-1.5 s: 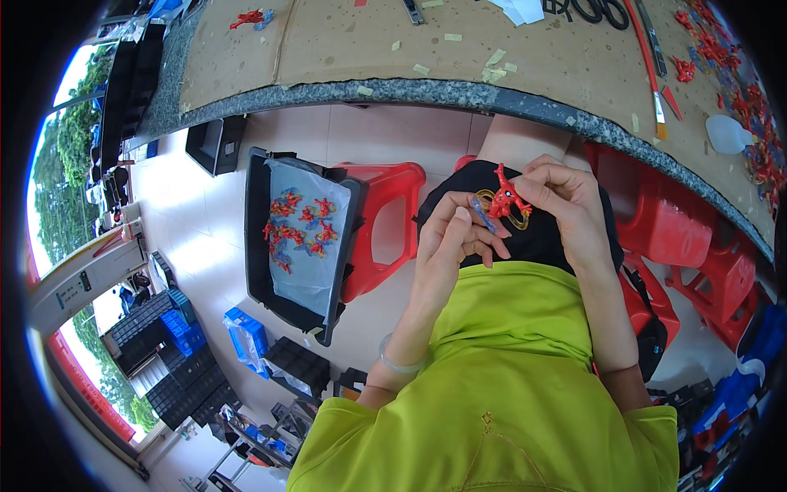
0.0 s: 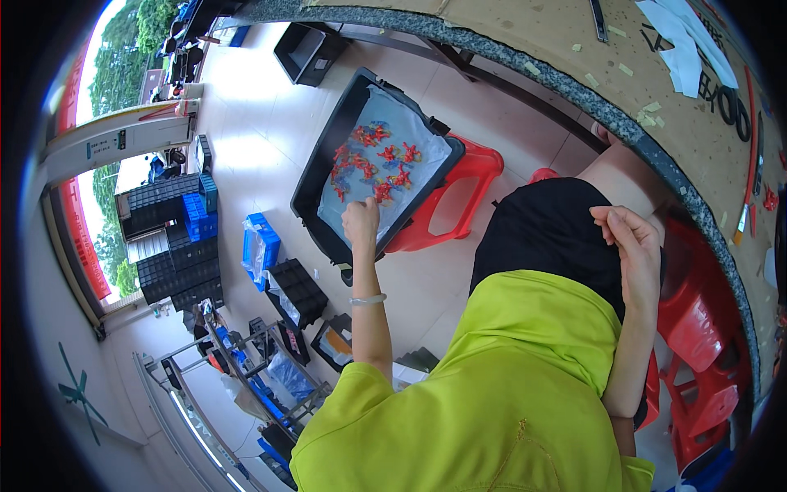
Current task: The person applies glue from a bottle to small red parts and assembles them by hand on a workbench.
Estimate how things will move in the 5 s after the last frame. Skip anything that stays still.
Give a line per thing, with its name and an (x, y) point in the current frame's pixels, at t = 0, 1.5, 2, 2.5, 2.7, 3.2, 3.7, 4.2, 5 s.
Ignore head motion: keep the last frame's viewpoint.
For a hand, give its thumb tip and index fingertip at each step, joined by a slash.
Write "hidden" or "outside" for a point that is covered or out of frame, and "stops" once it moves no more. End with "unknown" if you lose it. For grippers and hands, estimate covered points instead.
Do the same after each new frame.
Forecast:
red toy figurine with blue base: (382, 193) hidden hidden (404, 207) stops
red toy figurine with blue base: hidden hidden hidden (686, 240) (677, 251) (681, 247) outside outside outside
right hand: (614, 214)/(596, 215) (600, 234)/(589, 223) (673, 276)/(674, 261) (698, 245)/(697, 226) (700, 257)/(696, 238) (709, 251)/(693, 234) (691, 257)/(675, 247) (689, 249)/(676, 240) (663, 236)/(649, 229)

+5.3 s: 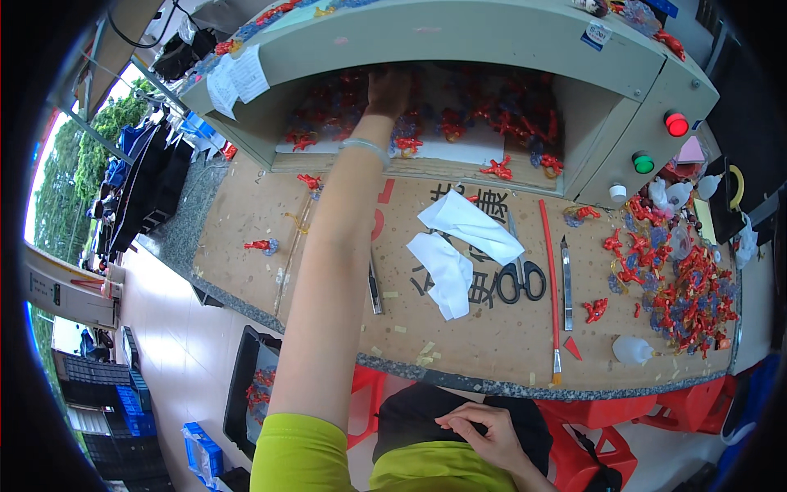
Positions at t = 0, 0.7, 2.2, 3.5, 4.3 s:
red toy figurine with blue base: hidden (414, 131) (490, 417) (429, 424) (478, 421)
left hand: (406, 90)/(406, 65) (404, 97)/(424, 107) (468, 426)/(478, 388) (401, 415)/(423, 391) (462, 433)/(470, 420)
right hand: (453, 420)/(443, 419) (464, 438)/(453, 436) (484, 424)/(484, 402) (464, 424)/(467, 403) (503, 419)/(496, 405)

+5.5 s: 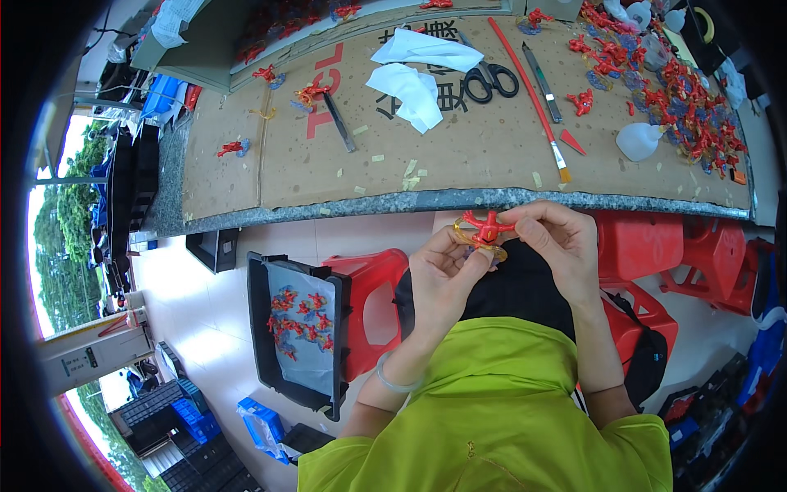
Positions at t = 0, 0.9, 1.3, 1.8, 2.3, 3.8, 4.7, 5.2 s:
red toy figurine with blue base: (487, 232) (508, 259) (479, 286) (491, 277) (498, 254) (514, 257) (510, 218) (507, 226)
white plastic glue bottle: (638, 140) (638, 140) (638, 140) (638, 140) (638, 140) (638, 140) (595, 254) (591, 262)
left hand: (488, 250)/(490, 231) (491, 250)/(484, 215) (453, 264)/(462, 248) (444, 266)/(445, 248) (488, 263)/(488, 245) (489, 278)/(495, 281) (498, 243)/(501, 243) (496, 254)/(498, 253)
right hand: (520, 221)/(506, 216) (529, 228)/(522, 205) (504, 282)/(493, 258) (502, 282)/(488, 259) (508, 269)/(507, 250) (541, 244)/(542, 223) (592, 266)/(595, 235) (574, 272)/(592, 240)

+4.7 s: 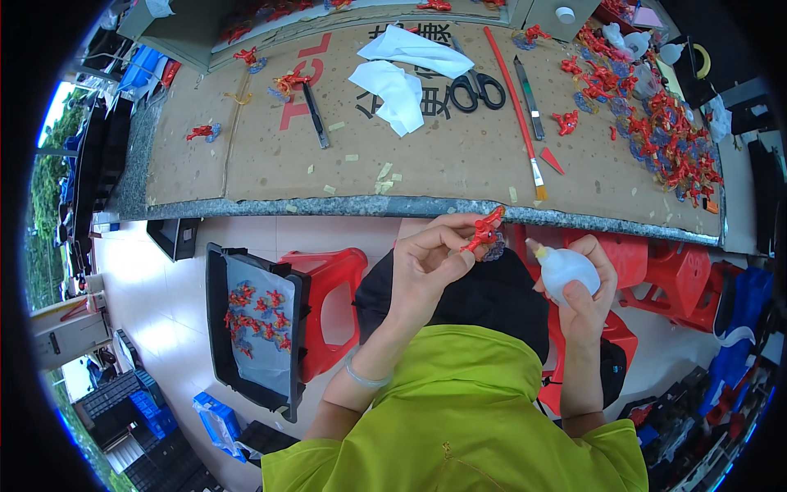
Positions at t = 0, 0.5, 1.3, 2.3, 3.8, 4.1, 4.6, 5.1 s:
red toy figurine with blue base: (486, 231) (482, 239) (476, 239) (508, 260) (494, 176) (488, 176) (486, 169) (485, 167)
white plastic glue bottle: (568, 273) (565, 282) (567, 292) (611, 168) stops
left hand: (470, 255)/(473, 255) (468, 266)/(470, 265) (463, 265)/(466, 263) (485, 266)/(486, 267) (461, 187)/(469, 174) (460, 185)/(466, 173) (453, 180)/(463, 173) (449, 172)/(462, 167)
right hand: (565, 285)/(568, 254) (546, 289)/(566, 259) (548, 297)/(574, 262) (509, 274)/(507, 250) (489, 188)/(484, 180) (489, 186)/(484, 175) (487, 177)/(482, 172) (485, 174)/(480, 171)

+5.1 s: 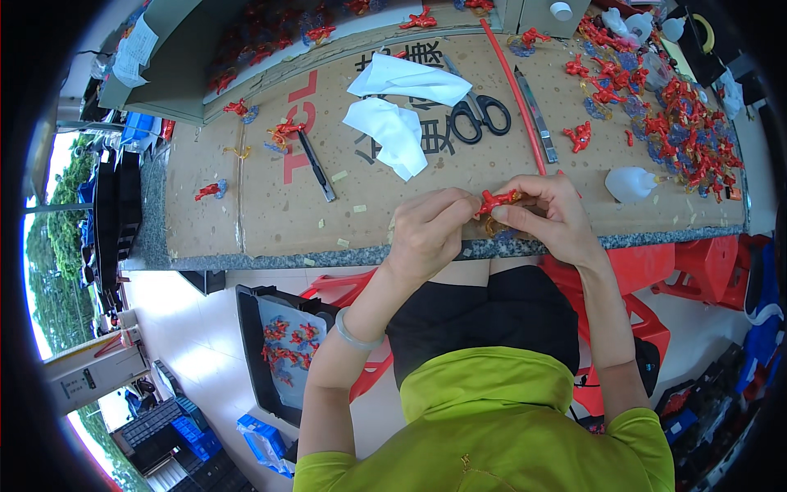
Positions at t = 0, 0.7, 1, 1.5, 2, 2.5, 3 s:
red toy figurine with blue base: (496, 204) (496, 203) (484, 194) (476, 191) (486, 217) stops
left hand: (459, 212)/(471, 208) (462, 201)/(471, 205) (460, 189)/(456, 181) (478, 200)/(473, 175) (494, 222)/(478, 196) (487, 225)/(462, 201) (488, 225)/(465, 200)
right hand: (496, 213)/(491, 207) (496, 209)/(492, 206) (489, 208)/(483, 193) (487, 202)/(489, 180) (511, 200)/(501, 184) (513, 201)/(500, 201) (513, 199)/(502, 201)

